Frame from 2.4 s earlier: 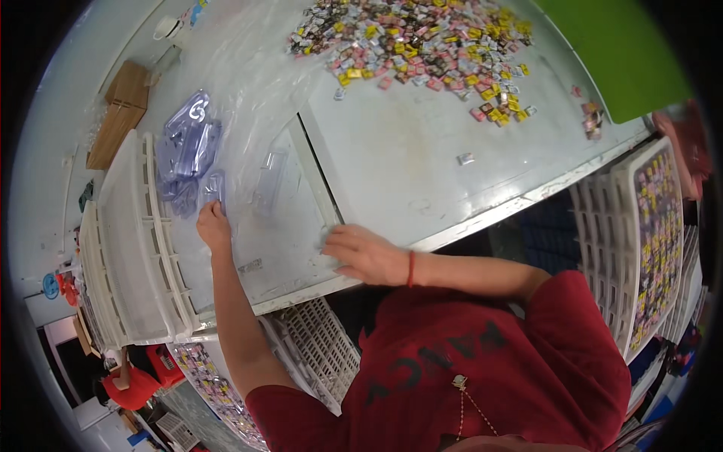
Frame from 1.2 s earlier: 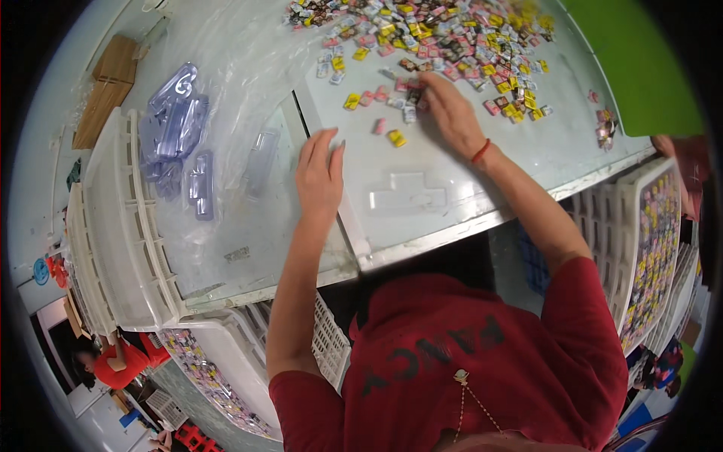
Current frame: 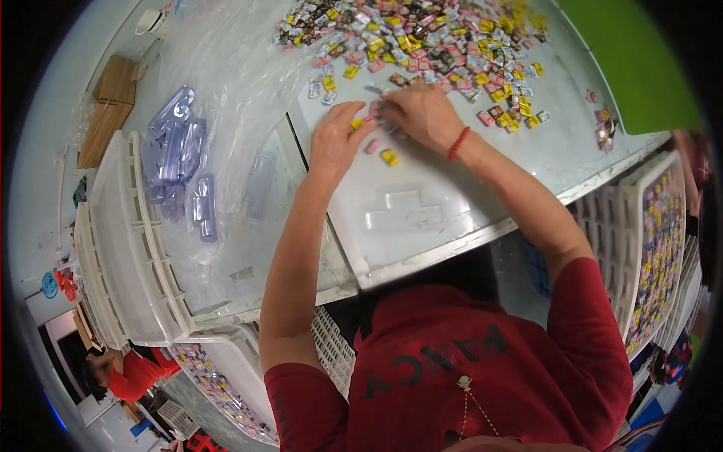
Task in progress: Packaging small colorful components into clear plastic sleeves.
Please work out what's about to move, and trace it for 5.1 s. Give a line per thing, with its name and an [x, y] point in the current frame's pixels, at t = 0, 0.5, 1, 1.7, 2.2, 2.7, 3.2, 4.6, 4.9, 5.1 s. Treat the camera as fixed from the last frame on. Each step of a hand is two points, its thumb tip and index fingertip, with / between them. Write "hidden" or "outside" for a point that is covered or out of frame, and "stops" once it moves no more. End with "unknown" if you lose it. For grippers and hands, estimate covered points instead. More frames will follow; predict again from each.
left hand: [370, 124]/[360, 105] [342, 111]/[341, 102] [335, 125]/[334, 117] [364, 147]/[363, 136] [380, 149]/[383, 130] [384, 151]/[386, 130] [382, 151]/[394, 128] [355, 166]/[349, 153] [359, 162]/[351, 156] [360, 163]/[352, 157]
right hand: [388, 113]/[390, 105] [374, 95]/[373, 86] [402, 138]/[393, 125] [422, 123]/[423, 110] [428, 99]/[428, 84] [390, 20]/outside [384, 64]/[365, 43] [397, 126]/[394, 118] [393, 142]/[386, 132] [391, 150]/[388, 140]

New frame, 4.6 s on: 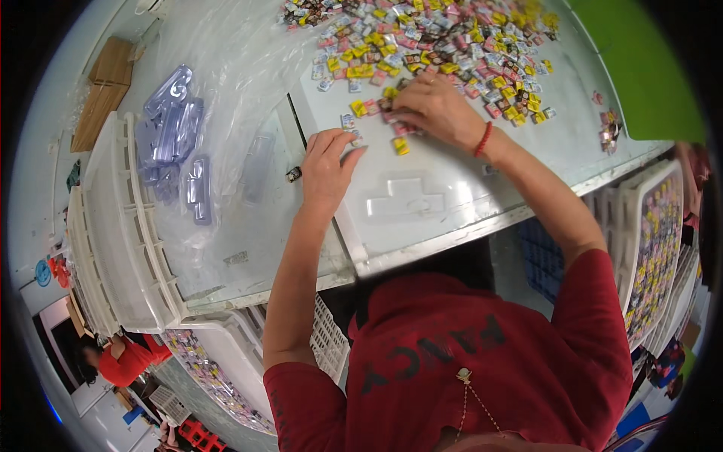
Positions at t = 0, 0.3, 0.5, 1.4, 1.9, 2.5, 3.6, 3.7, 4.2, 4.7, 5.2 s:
small yellow packet: [358, 108] [358, 108] [358, 108] [359, 109] [366, 111] [370, 112] [402, 215] [396, 211] [394, 198] stops
small pale blue packet: [349, 122] [347, 119] [347, 119] [345, 115] hidden hidden hidden hidden hidden hidden [384, 203]
left hand: [357, 151]/[352, 138] [361, 148]/[354, 140] [363, 148]/[354, 142] [359, 126]/[350, 102] [366, 128]/[357, 102] [367, 122]/[361, 101] [391, 215]/[397, 198] [388, 214]/[392, 198] [392, 208]/[393, 192] [396, 213]/[382, 181] [374, 210]/[372, 203]
right hand: [403, 112]/[400, 105] [397, 128]/[391, 118] [395, 137]/[392, 127] [389, 109]/[379, 93] [384, 112]/[371, 94] [380, 113]/[374, 98] [417, 208]/[412, 195] [411, 209]/[408, 200] [411, 212]/[406, 191] [401, 237]/[404, 187] [400, 241]/[402, 191]

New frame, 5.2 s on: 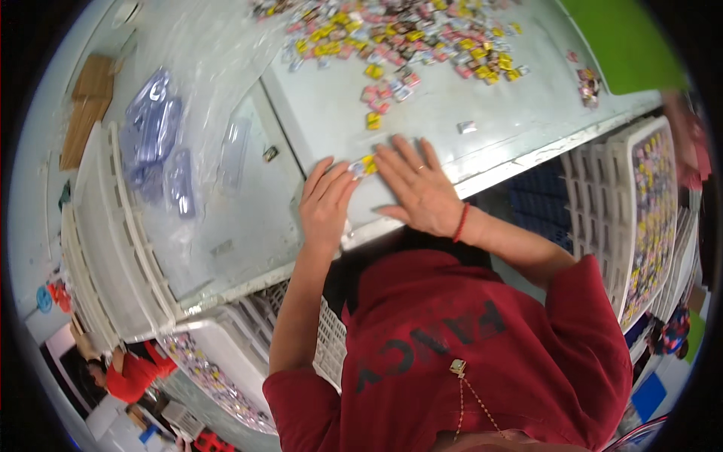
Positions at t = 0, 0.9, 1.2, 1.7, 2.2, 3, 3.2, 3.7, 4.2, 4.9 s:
small black packet: [270, 154] [270, 154] [270, 154] [270, 154] [270, 154] [288, 168] [292, 168] [314, 156] [391, 167] [309, 124]
small brown packet: hidden hidden hidden hidden hidden [418, 132] [412, 149] [400, 146] [407, 147] [407, 147]
left hand: [353, 181]/[351, 173] [345, 188]/[346, 176] [345, 186]/[343, 177] [370, 179]/[362, 156] [359, 178]/[357, 161] [288, 172]/[283, 162] [295, 171]/[289, 161] [312, 165]/[305, 151] [378, 177]/[379, 162] [322, 145]/[316, 130]
right hand: [384, 210]/[380, 158] [382, 212]/[377, 160] [383, 211]/[379, 159] [402, 129]/[398, 98] [399, 36]/[388, 25] [412, 121]/[408, 117] [413, 140]/[410, 134] [409, 145]/[404, 138] [407, 170]/[390, 155] [376, 125]/[369, 114]

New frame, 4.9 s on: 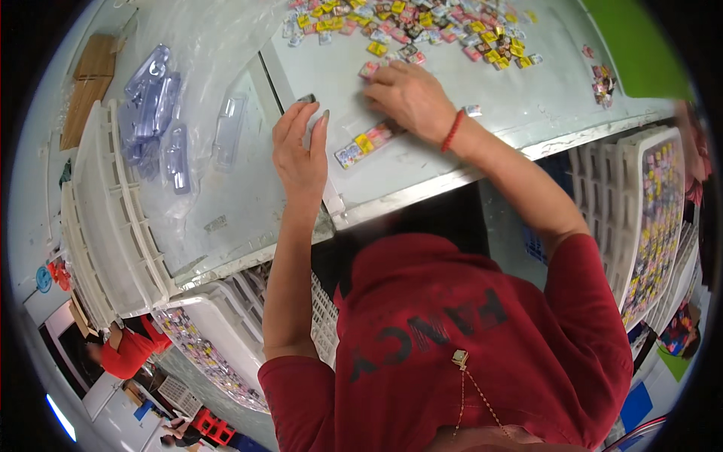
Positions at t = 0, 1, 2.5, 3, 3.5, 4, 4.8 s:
small yellow packet: hidden [422, 98] [412, 131] stops
small pale blue packet: hidden hidden hidden [406, 54] [417, 86] [432, 90] [434, 90]
left hand: [320, 122]/[314, 108] [379, 166]/[363, 128] [392, 77]/[389, 59] [402, 68]/[401, 54] [406, 92]/[411, 75] [426, 102]/[429, 82] [433, 100]/[434, 84]
right hand: [377, 105]/[371, 93] [426, 106]/[422, 87] [418, 72]/[421, 58] [422, 52]/[428, 48] [412, 52]/[418, 39] [453, 73]/[456, 52] [453, 77]/[454, 61]

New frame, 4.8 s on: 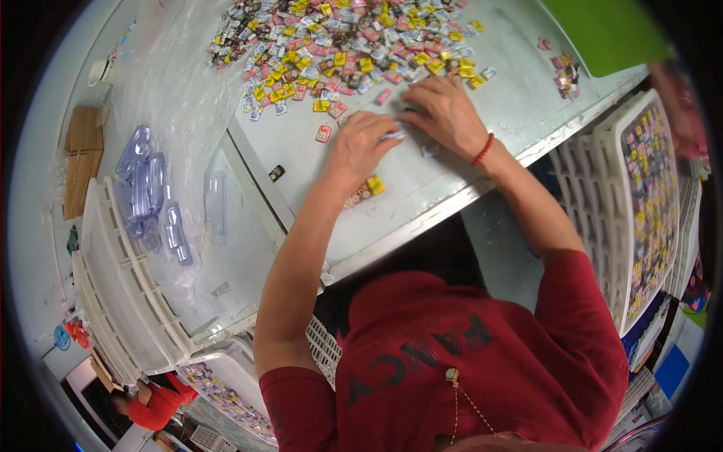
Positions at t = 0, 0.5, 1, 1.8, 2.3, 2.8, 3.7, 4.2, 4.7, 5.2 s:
small yellow packet: [333, 203] [333, 203] [333, 203] [333, 203] [333, 203] [333, 203] [333, 203] [331, 198] [340, 217] [342, 227]
small pale blue packet: [391, 134] [321, 141] [337, 179] [332, 178] stops
small pink packet: hidden [384, 120] [346, 178] [341, 173] stops
left hand: [393, 143]/[391, 128] [328, 149]/[323, 134] [339, 191]/[333, 178] [358, 214]/[337, 175] [359, 219]/[331, 177] [337, 218]/[315, 194] [336, 216]/[317, 195] [338, 216]/[317, 194] [337, 215]/[334, 199] [334, 217]/[328, 199]
right hand: [408, 115]/[406, 99] [384, 122]/[380, 108] [357, 180]/[349, 166] [361, 180]/[354, 169] [374, 212]/[357, 170] [356, 204]/[339, 191] [355, 199]/[342, 189] [356, 195]/[342, 192] [348, 203]/[342, 195] [355, 225]/[338, 210]

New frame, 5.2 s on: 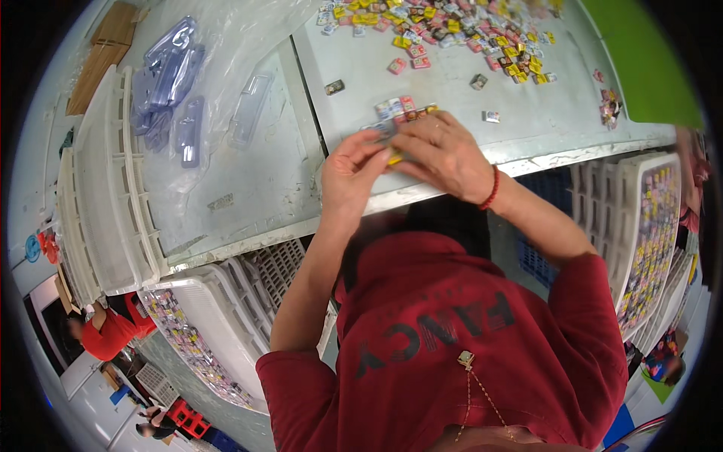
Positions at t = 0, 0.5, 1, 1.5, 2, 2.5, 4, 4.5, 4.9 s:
clear T-shaped plastic tray: [399, 116] [399, 116] [399, 116] [356, 144] [258, 189] stops
clear T-shaped plastic tray: [250, 108] [250, 108] [250, 108] [250, 108] [250, 108] [259, 104] [401, 109] [410, 110] [408, 117]
small stack of bluish plastic trays: [189, 131] [189, 131] [189, 131] [189, 131] [189, 131] [189, 131] [182, 84] [190, 130] [190, 130]
small black packet: [334, 87] [334, 87] [334, 87] [334, 87] [334, 87] [334, 87] [334, 87] [340, 89] [379, 68]
small yellow packet: [394, 158] [391, 132] [392, 129] [352, 146] [253, 195] stops
small yellow packet: [430, 110] [416, 119] [403, 128] [391, 137] [286, 187] [286, 187] [286, 187] hidden hidden
small pale blue packet: hidden hidden hidden [337, 151] [242, 198] stops
small pink packet: hidden hidden hidden [361, 144] [261, 193] [261, 193] [261, 193] [261, 193] hidden
small brown packet: hidden hidden hidden [370, 142] [268, 191] [268, 191] [268, 191] hidden hidden
small brown packet: hidden hidden hidden [381, 140] [276, 189] [276, 189] [276, 189] hidden hidden
small pale blue packet: [389, 108] [375, 116] [363, 123] [351, 130] [255, 178] stops
small pink packet: [407, 103] [392, 111] [379, 117] [367, 124] [266, 174] stops
left hand: [383, 150]/[380, 132] [380, 140]/[379, 115] [373, 134]/[369, 108] [318, 154]/[313, 140] [219, 178]/[213, 173] [265, 124]/[255, 123] [198, 84]/[191, 87] [343, 97]/[339, 81] [375, 79]/[368, 61]
right hand: [403, 163]/[397, 140] [401, 137]/[393, 120] [406, 145]/[403, 105] [405, 130]/[402, 112] [336, 169]/[329, 151] [341, 173]/[334, 158] [438, 113]/[427, 106] [426, 132]/[429, 114] [440, 133]/[444, 118]

